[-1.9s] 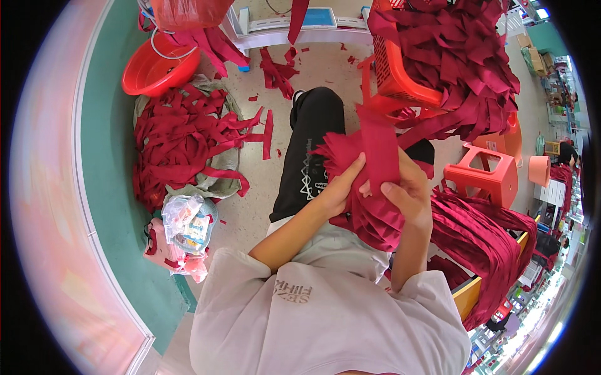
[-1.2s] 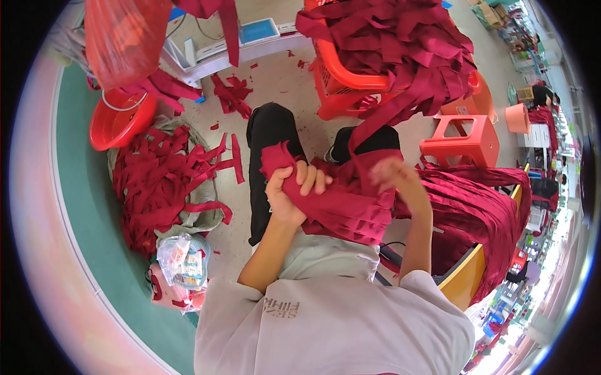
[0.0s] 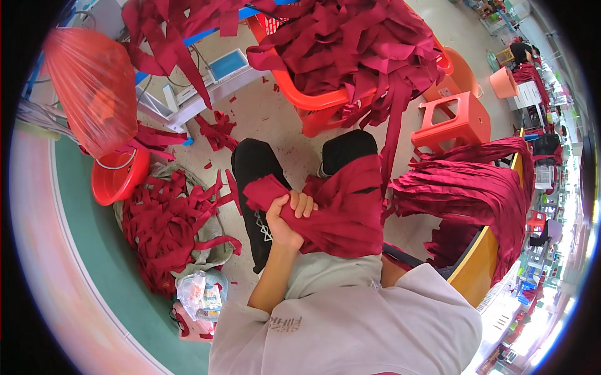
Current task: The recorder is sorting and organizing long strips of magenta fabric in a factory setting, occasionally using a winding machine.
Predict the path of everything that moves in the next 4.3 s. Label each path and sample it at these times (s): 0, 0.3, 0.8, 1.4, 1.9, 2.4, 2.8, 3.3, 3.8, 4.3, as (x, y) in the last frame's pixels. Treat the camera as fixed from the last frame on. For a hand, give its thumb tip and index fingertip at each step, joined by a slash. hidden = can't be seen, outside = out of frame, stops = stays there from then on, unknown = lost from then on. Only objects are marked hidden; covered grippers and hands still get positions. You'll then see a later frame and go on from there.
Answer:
bundle of magenta fabric strips: (336, 217) (339, 219) (338, 219) (336, 221) (334, 222) (318, 221) (317, 217) (325, 214) (329, 215) (335, 214)
magenta fabric strip: (389, 155) (388, 152) (381, 140) hidden hidden hidden hidden hidden hidden hidden
magenta fabric strip: hidden hidden hidden hidden (299, 56) (381, 148) (397, 153) (425, 166) hidden hidden
right hand: (364, 217)/(364, 217) (376, 198)/(372, 198) (381, 138)/(381, 144) (386, 117)/(387, 120) (306, 82)/(316, 80) (352, 225)/(353, 219) (380, 216)/(383, 209) (397, 227)/(403, 223) (392, 183)/(392, 182) (408, 71)/(412, 73)

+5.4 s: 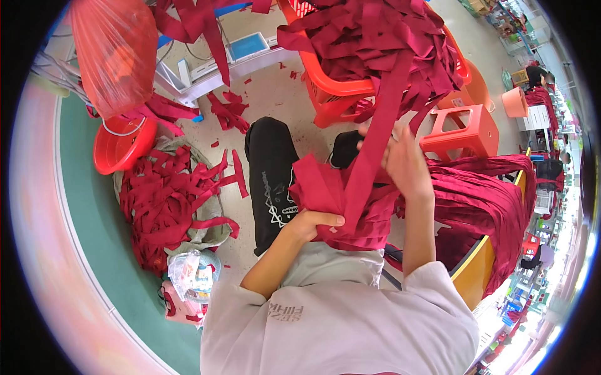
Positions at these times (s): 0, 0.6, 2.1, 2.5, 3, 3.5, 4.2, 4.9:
bundle of magenta fabric strips: (349, 206) (337, 215) (339, 205) (345, 203) (346, 203) (348, 204) (325, 208) (335, 202)
magenta fabric strip: (374, 145) (315, 39) (400, 182) (435, 215) hidden hidden hidden hidden
magenta fabric strip: hidden hidden hidden hidden hidden (539, 64) (376, 124) (389, 147)
left hand: (340, 220)/(344, 206) (307, 185)/(332, 176) (257, 176)/(265, 191) (241, 170)/(248, 185) unknown
right hand: (409, 126)/(383, 121) (393, 111)/(366, 44) (404, 225)/(408, 220) (383, 243)/(387, 232) (444, 93)/(455, 90) unknown

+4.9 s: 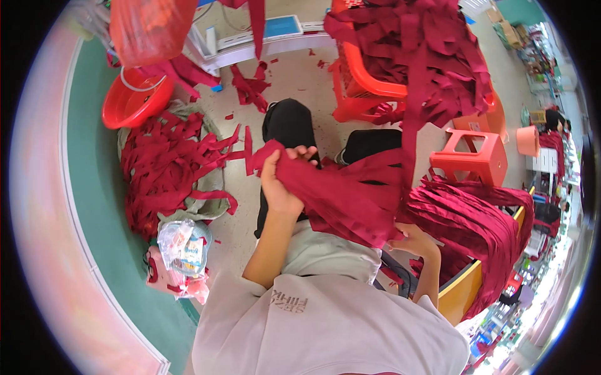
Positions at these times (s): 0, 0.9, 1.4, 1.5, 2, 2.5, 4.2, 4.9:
bundle of magenta fabric strips: (349, 197) (358, 197) (349, 199) (339, 208) (337, 200) (337, 194) (359, 197) (342, 202)
magenta fabric strip: hidden hidden (383, 63) (309, 121) (403, 165) (408, 162) hidden hidden
magenta fabric strip: hidden hidden hidden hidden hidden hidden (551, 95) (335, 98)
left hand: (276, 152)/(291, 158) (265, 143)/(270, 156) (276, 153)/(286, 166) (275, 148)/(298, 161) (289, 156)/(304, 156) (277, 156)/(293, 167) (279, 147)/(288, 161) (266, 165)/(287, 173)
right hand: (390, 241)/(394, 235) (428, 144)/(433, 138) (395, 94)/(405, 93) (358, 168)/(371, 163) (369, 226)/(383, 219) (380, 219)/(385, 206) unknown

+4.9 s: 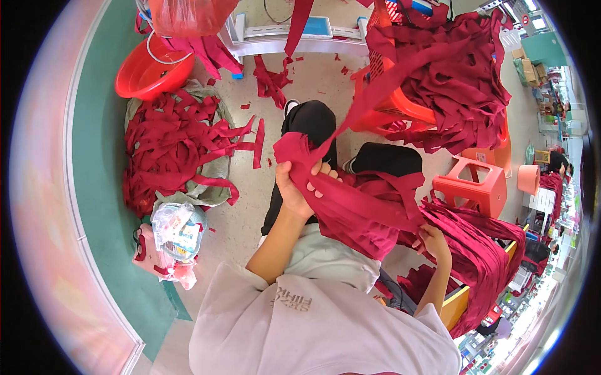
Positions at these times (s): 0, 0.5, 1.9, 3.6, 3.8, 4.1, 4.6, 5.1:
bundle of magenta fabric strips: (359, 211) (366, 214) (350, 207) (369, 211) (376, 220) (376, 227) (375, 227) (375, 219)
magenta fabric strip: (362, 108) (357, 125) hidden hidden hidden hidden hidden hidden
left hand: (289, 164)/(309, 175) (322, 191)/(330, 193) (337, 172)/(352, 165) (303, 130)/(293, 140) (337, 119)/(331, 133) (372, 125)/(364, 137) (377, 121)/(369, 132) (362, 120)/(355, 126)
right hand: (421, 232)/(416, 232) (413, 202)/(402, 193) (359, 200)/(358, 192) (389, 261)/(389, 263) (368, 253)/(369, 255) (354, 245)/(353, 244) (373, 255)/(377, 254) (365, 206)/(369, 203)

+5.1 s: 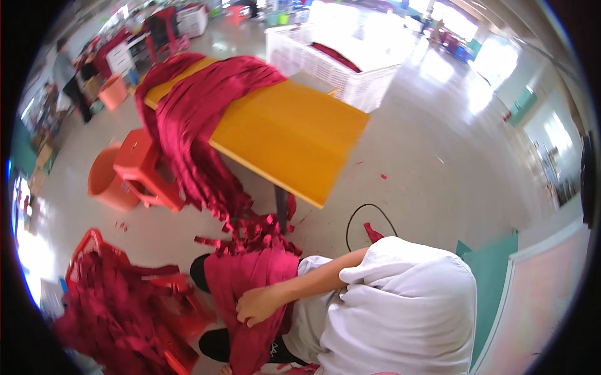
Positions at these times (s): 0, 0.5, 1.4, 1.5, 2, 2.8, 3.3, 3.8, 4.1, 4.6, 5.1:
bundle of magenta fabric strips: (252, 286) (253, 325) (253, 335) (254, 336) (251, 342) (262, 373) (270, 372) outside outside outside outside
smaller bunch of magenta fabric strips: hidden hidden (78, 317) (75, 315) (81, 311) outside outside outside outside outside outside
left hand: (214, 370)/(222, 370) outside outside outside outside outside outside outside outside outside outside
right hand: (253, 327)/(247, 319) (185, 310)/(185, 308) (78, 326)/(61, 287) (75, 324)/(59, 283) (66, 316)/(62, 309) outside outside outside outside outside unknown

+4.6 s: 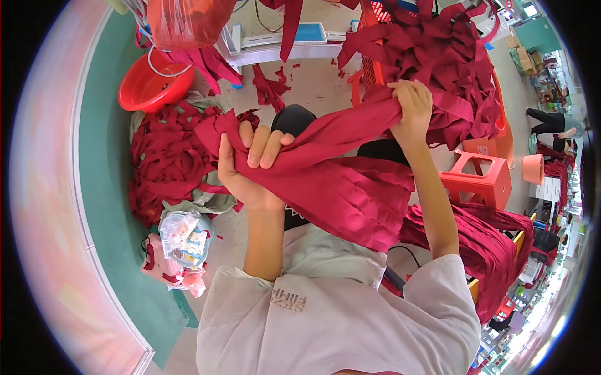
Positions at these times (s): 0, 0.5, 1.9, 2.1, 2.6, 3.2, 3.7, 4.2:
bundle of magenta fabric strips: (343, 195) (324, 206) (359, 199) (347, 198) (329, 202) stops
smaller bunch of magenta fabric strips: (347, 127) (369, 75) (418, 194) (404, 191) hidden hidden hidden hidden
left hand: (225, 136)/(241, 150) (166, 150)/(180, 167) (167, 134)/(171, 144) (166, 167)/(170, 177) (174, 162)/(177, 173) (180, 163)/(182, 171) (188, 153)/(191, 162) (194, 156)/(197, 168)
right hand: (390, 102)/(394, 90) (482, 39)/(484, 25) (459, 229)/(460, 214) (478, 223)/(480, 214) (460, 237)/(464, 238) (430, 225)/(427, 225) (466, 230)/(468, 224) (490, 244)/(483, 237)

